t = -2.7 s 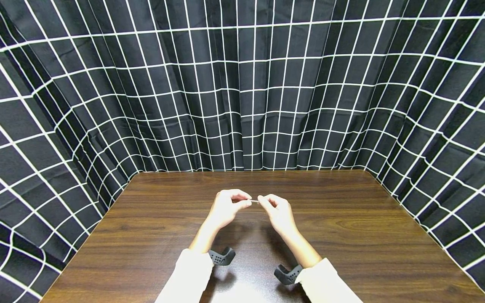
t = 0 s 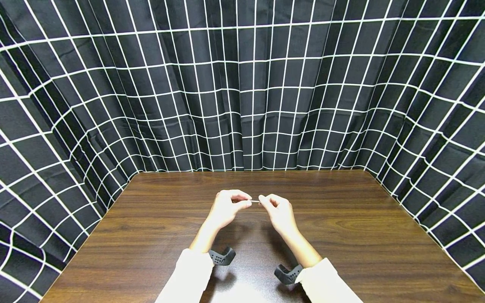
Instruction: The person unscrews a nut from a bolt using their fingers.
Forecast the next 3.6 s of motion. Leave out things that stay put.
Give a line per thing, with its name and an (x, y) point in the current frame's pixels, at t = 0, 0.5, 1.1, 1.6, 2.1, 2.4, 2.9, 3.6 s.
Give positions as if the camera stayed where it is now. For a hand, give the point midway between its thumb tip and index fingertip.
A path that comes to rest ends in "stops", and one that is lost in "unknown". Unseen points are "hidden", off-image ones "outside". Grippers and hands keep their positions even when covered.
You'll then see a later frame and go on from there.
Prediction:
thin metal bolt: (254, 201) (253, 200) (252, 201) (252, 201) (250, 203) (247, 209) (242, 220) (239, 221)
small metal nut: (260, 201) (258, 200) (258, 201) (260, 201) (261, 204) (263, 210) (267, 220) (267, 221)
left hand: (255, 201) (255, 201) (254, 201) (253, 201) (251, 203) (249, 209) (244, 219) (241, 222)
right hand: (265, 202) (264, 203) (262, 202) (263, 202) (264, 207) (267, 211) (272, 222) (272, 223)

